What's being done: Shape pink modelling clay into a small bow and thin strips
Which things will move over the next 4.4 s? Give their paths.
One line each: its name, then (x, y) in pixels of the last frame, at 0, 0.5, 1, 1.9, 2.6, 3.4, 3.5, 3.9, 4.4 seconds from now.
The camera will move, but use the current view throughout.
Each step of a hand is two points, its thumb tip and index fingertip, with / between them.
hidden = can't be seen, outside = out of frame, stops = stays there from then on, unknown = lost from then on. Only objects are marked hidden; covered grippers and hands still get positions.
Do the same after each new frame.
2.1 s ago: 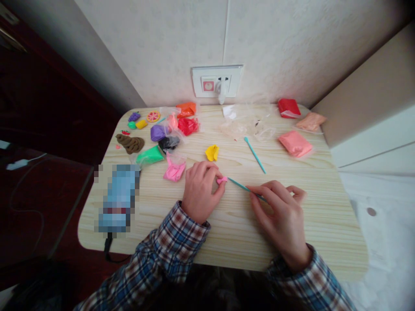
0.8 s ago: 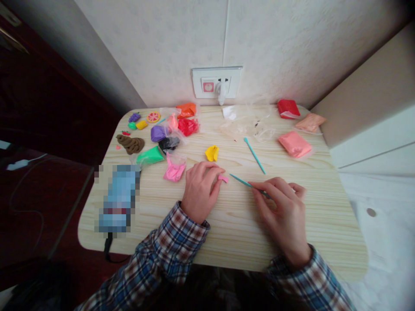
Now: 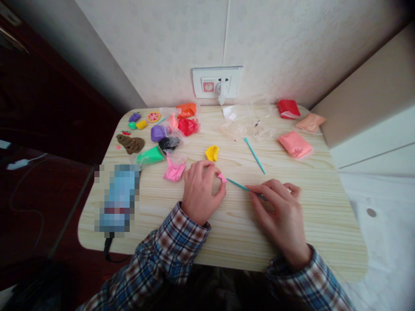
left hand: (221, 181)/(221, 175) (222, 182)/(221, 175) (222, 186)/(225, 179) (220, 185)/(221, 172) (217, 181)/(217, 174) (210, 183)/(220, 179) stops

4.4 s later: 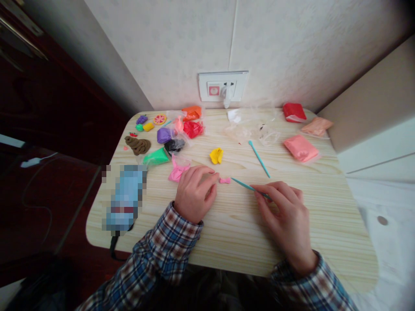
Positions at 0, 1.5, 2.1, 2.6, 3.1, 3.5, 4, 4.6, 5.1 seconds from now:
left hand: (214, 184)/(221, 176) (221, 184)/(227, 180) (222, 184)/(228, 178) (222, 183)/(227, 180) (222, 183)/(227, 181) (222, 183)/(227, 179) (222, 182)/(227, 179) (221, 184)/(227, 179) (220, 181)/(226, 177)

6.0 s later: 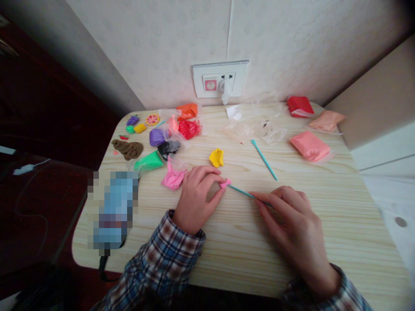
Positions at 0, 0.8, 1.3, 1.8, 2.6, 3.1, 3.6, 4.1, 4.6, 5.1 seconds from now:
teal plastic clay knife: (254, 197) (254, 197) (254, 198) (259, 195) (255, 197) (255, 197) (260, 196) (273, 192) (255, 201) (251, 201)
right hand: (258, 203)/(251, 197) (260, 205)/(252, 197) (259, 204)/(252, 197) (263, 202)/(254, 195) (260, 204)/(252, 197) (260, 204)/(252, 197) (262, 203)/(255, 196) (271, 196)/(266, 191) (258, 208)/(250, 201) (256, 209)/(245, 201)

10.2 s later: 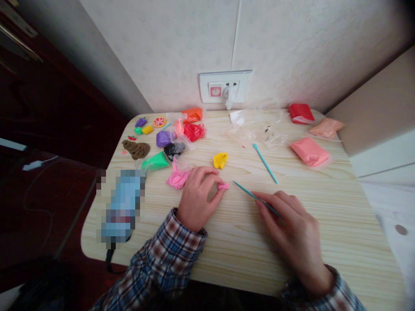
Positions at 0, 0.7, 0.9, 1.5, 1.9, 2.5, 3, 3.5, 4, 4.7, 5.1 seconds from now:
teal plastic clay knife: (256, 198) (252, 195) (260, 193) (256, 183) (255, 186) (257, 181) (252, 186) (254, 184) (253, 187) stops
right hand: (259, 205)/(251, 197) (259, 202)/(250, 194) (264, 201)/(256, 192) (266, 185)/(258, 183) (261, 186)/(253, 186) (262, 182)/(256, 181) (256, 187)/(249, 187) (260, 183)/(252, 186) (260, 188)/(251, 189) stops

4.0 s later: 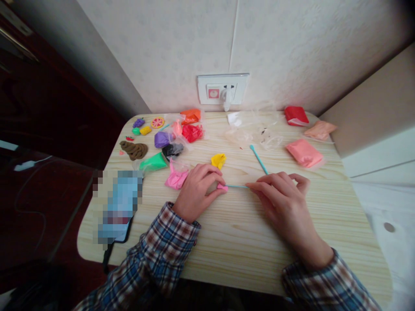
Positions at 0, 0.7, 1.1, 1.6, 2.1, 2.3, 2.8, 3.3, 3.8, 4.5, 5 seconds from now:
left hand: (226, 189)/(225, 186) (226, 189)/(225, 185) (226, 189)/(225, 186) (226, 189)/(225, 183) (229, 191)/(222, 179) (225, 189)/(226, 181) (227, 189)/(225, 181) (213, 188)/(229, 177) (220, 186)/(226, 183) stops

